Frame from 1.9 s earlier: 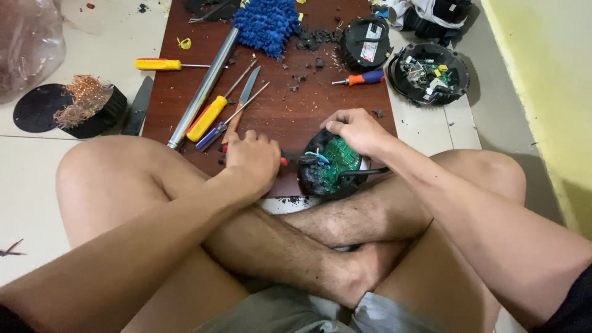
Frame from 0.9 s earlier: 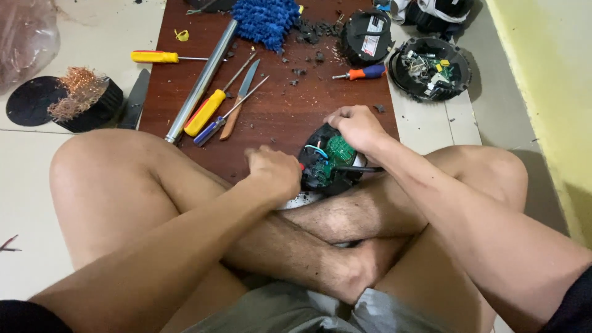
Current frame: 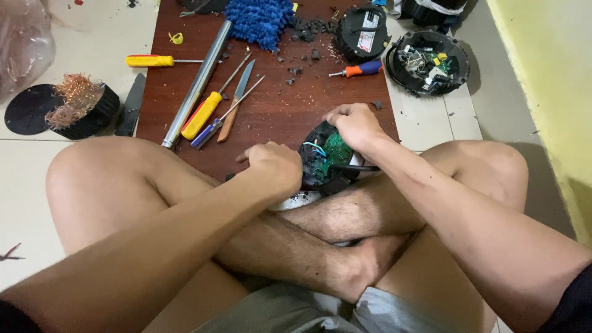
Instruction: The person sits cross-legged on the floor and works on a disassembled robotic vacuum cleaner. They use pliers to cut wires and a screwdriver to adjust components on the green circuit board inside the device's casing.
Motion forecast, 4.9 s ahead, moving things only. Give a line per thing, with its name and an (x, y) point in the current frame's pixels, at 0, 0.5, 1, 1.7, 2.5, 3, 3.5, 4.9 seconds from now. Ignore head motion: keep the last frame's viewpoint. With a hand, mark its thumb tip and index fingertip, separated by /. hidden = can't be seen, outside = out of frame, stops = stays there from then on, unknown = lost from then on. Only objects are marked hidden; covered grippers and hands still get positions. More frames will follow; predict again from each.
round black casing with green circuit board: (328, 157) (327, 156) (328, 156) (336, 153) (336, 155) (336, 151) (343, 151) (327, 158)
red and black pliers: (289, 170) (286, 173) (286, 175) (312, 182) (313, 176) (305, 180) (297, 176) (281, 160)
left hand: (281, 174)/(280, 173) (278, 176)/(274, 175) (283, 175)/(277, 173) (327, 167)/(324, 175) (307, 182)/(291, 170) (313, 163)/(324, 172) (303, 162)/(312, 169) (272, 152)/(270, 134)
right hand: (327, 120)/(323, 119) (325, 121)/(324, 119) (331, 118)/(329, 116) (347, 115)/(339, 110) (341, 116)/(337, 115) (342, 115)/(337, 113) (349, 113)/(343, 110) (332, 126)/(338, 128)

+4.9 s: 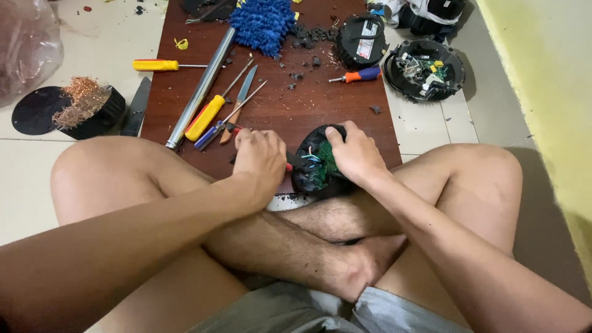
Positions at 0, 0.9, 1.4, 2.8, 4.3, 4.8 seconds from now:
round black casing with green circuit board: (326, 162) (326, 164) (323, 162) (337, 148) (353, 158) (370, 149)
red and black pliers: (280, 164) (277, 169) (284, 179) (302, 172) (316, 175) (304, 161)
left hand: (271, 156)/(269, 139) (267, 172)/(267, 167) (269, 188)/(264, 184) (296, 187)/(287, 191) (308, 194)/(301, 186) (315, 152)/(319, 159)
right hand: (330, 131)/(337, 133) (318, 131)/(317, 137) (315, 132)/(328, 131) (335, 109)/(332, 116) (343, 147)/(335, 139) (370, 136)/(371, 129)

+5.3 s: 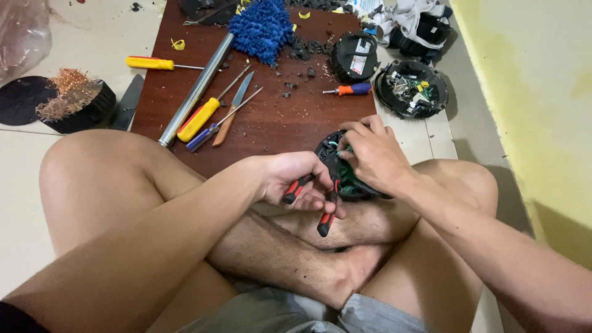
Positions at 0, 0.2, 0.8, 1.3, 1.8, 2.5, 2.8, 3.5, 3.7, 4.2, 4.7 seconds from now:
round black casing with green circuit board: (350, 166) (349, 165) (343, 167) (334, 161) (337, 161) (341, 160) (344, 160) (334, 164) (333, 164) (336, 173) (338, 173)
red and black pliers: (318, 190) (315, 187) (310, 198) (307, 175) (307, 174) (306, 169) (307, 171) (297, 193) (309, 191) (272, 189) (299, 181)
short yellow wire piece: hidden hidden hidden (333, 116) (344, 111) (356, 112) (355, 111) (345, 111) (347, 116) hidden hidden
left hand: (331, 186)/(332, 194) (329, 180)/(329, 185) (326, 184)/(326, 190) (305, 191)/(296, 191) (303, 186)/(293, 181) (298, 184)/(292, 175) (298, 184)/(295, 177) (315, 173)/(321, 186) (320, 167)/(332, 182) (295, 187)/(279, 188) (297, 177)/(295, 185)
right hand: (340, 154)/(345, 149) (340, 155)/(347, 150) (333, 160)/(338, 156) (337, 121)/(338, 132) (345, 121)/(346, 133) (355, 120)/(354, 134) (355, 121)/(354, 137) (346, 126)/(345, 134) (342, 127)/(345, 138) (343, 136)/(348, 138) (337, 137)/(345, 141)

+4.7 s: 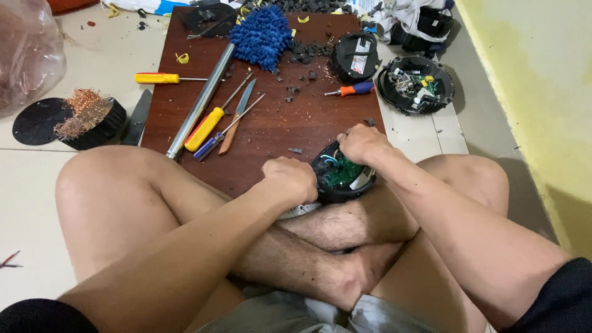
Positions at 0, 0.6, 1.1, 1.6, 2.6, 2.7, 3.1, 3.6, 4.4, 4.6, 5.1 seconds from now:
round black casing with green circuit board: (343, 171) (343, 171) (341, 171) (344, 170) (343, 173) (343, 172) (342, 169) (341, 170) (343, 147) (349, 146) (345, 157)
red and black pliers: (304, 181) (308, 168) (300, 178) (311, 178) (304, 200) (305, 200) (306, 193) (284, 162) (261, 157) (269, 158) (251, 172)
short yellow wire piece: hidden hidden hidden hidden hidden hidden hidden hidden hidden (400, 105) (358, 88)
left hand: (301, 178)/(300, 185) (299, 179)/(294, 180) (296, 188)/(288, 183) (309, 184)/(290, 179) (317, 179)/(319, 195) (318, 184)/(321, 198) (318, 183)/(323, 197) (270, 167)/(277, 161) (250, 173)/(246, 165) (263, 174)/(249, 162) (323, 152)/(316, 162)
right hand: (340, 136)/(349, 139) (341, 135)/(346, 138) (339, 136)/(347, 138) (340, 136)/(346, 139) (339, 137)/(343, 137) (339, 138)/(345, 138) (344, 132)/(349, 133) (334, 149)/(343, 141) (365, 127)/(361, 116) (370, 133)/(372, 121) (330, 103)/(342, 122)

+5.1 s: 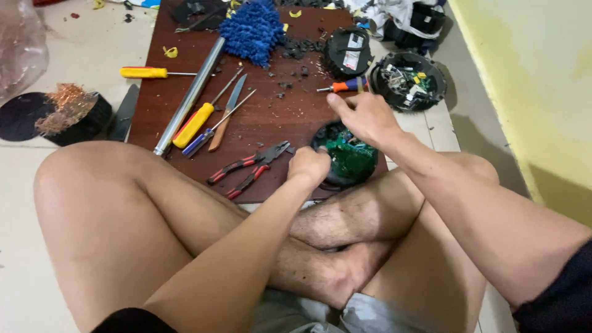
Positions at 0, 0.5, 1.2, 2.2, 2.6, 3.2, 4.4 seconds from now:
round black casing with green circuit board: (344, 154) (339, 155) (333, 139) (318, 151) (320, 151) (336, 148) (341, 145)
blue-handled screwdriver: (212, 130) (212, 130) (212, 130) (212, 130) (212, 130) (220, 124) (300, 177)
short yellow wire piece: (360, 85) (375, 93) hidden hidden hidden hidden (404, 140)
left hand: (323, 150)/(314, 159) (311, 160)/(314, 169) (312, 149)/(296, 147) (298, 167)/(292, 170) (296, 165)/(280, 167) (218, 126)/(211, 124) (309, 177)/(326, 172)
right hand: (331, 100)/(342, 119) (323, 113)/(338, 123) (376, 96)/(367, 130) (337, 159)/(342, 132) (333, 155)/(345, 128) (351, 114)/(353, 120) (350, 108)/(364, 114)

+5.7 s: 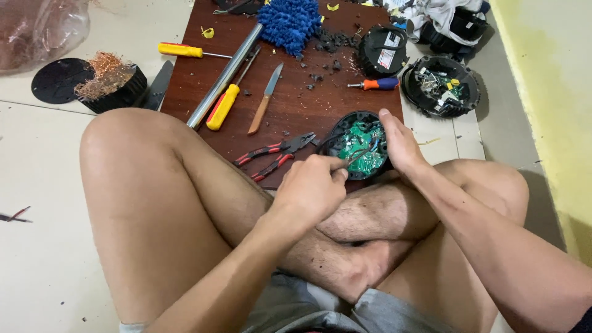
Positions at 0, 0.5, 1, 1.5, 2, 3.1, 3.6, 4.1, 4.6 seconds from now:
round black casing with green circuit board: (359, 146) (359, 144) (361, 142) (365, 143) (364, 144) (375, 94) (382, 109) (367, 146) (362, 154)
blue-handled screwdriver: (340, 169) (355, 185) (357, 177) (324, 163) (331, 166) (287, 146) (302, 147) (316, 165) (316, 162)
left hand: (338, 173)/(350, 168) (356, 190)/(359, 182) (355, 200)/(359, 172) (327, 166)/(331, 162) (328, 170)/(336, 162) (283, 142)/(289, 141) (301, 149)/(302, 145) (318, 172)/(321, 162) (316, 170)/(321, 164)
right hand: (375, 108)/(384, 117) (378, 106)/(389, 117) (380, 104)/(390, 115) (388, 109)/(392, 117) (375, 105)/(380, 109) (368, 119)/(364, 91) (406, 101)/(416, 84) (375, 121)/(372, 111) (359, 111)/(370, 114)

